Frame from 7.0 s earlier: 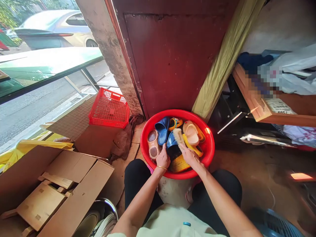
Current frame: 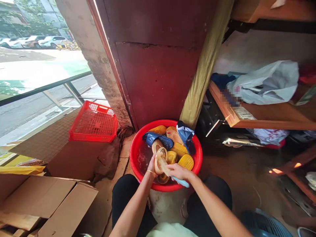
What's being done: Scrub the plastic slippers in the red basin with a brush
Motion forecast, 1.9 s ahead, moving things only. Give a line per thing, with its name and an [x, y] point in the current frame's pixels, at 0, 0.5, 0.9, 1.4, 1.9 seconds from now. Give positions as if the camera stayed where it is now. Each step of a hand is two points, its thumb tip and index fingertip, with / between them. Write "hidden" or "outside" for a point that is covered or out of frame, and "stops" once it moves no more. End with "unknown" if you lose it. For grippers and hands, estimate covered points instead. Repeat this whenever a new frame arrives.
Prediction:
scrub brush with light blue handle: [166, 169] [167, 173] [168, 169] [191, 137] [183, 147]
beige plastic slipper: [159, 155] [158, 154] [157, 154] [178, 129] [174, 135]
right hand: [170, 174]/[164, 172] [172, 181]/[168, 181] [169, 175]/[165, 173] [197, 150]/[192, 141] [189, 156]/[184, 149]

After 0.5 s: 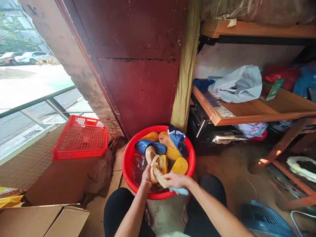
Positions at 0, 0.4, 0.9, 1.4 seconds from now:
scrub brush with light blue handle: [161, 179] [162, 175] [181, 140] [175, 150]
beige plastic slipper: [151, 161] [150, 161] [169, 134] [165, 140]
right hand: [167, 187]/[163, 187] [163, 181]/[159, 179] [188, 151]/[183, 143] [182, 158]/[177, 152]

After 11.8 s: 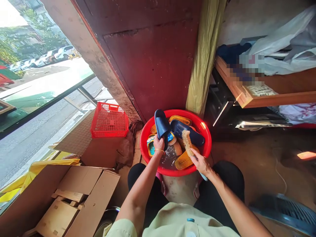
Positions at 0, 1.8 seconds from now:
scrub brush with light blue handle: [188, 145] [171, 142]
dark blue plastic slipper: [162, 126] [185, 125]
yellow plastic slipper: [180, 120] [170, 154]
left hand: [163, 138]/[162, 135] [167, 153]/[167, 140]
right hand: [192, 157]/[190, 148] [178, 155]/[175, 148]

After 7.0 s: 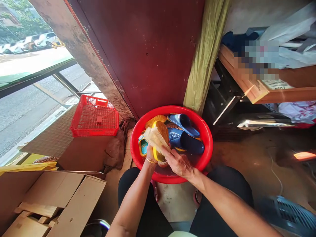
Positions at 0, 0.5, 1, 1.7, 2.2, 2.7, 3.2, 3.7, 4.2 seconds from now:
scrub brush with light blue handle: [157, 142] [157, 148] [195, 116] [174, 134] [176, 135] [175, 136] [174, 138] [162, 141] [171, 139]
beige plastic slipper: [163, 162] [163, 162] [163, 162] [159, 157] [164, 154] [160, 151] [157, 144] [158, 146] [159, 151]
yellow plastic slipper: [160, 137] hidden hidden [172, 126] stops
right hand: [168, 158]/[162, 146] [173, 157]/[163, 148] [195, 132]/[194, 122] [182, 145]/[177, 137] [183, 146]/[178, 137] [181, 146]/[177, 137] [179, 146]/[176, 139] [171, 154]/[167, 144] [176, 150]/[172, 140]

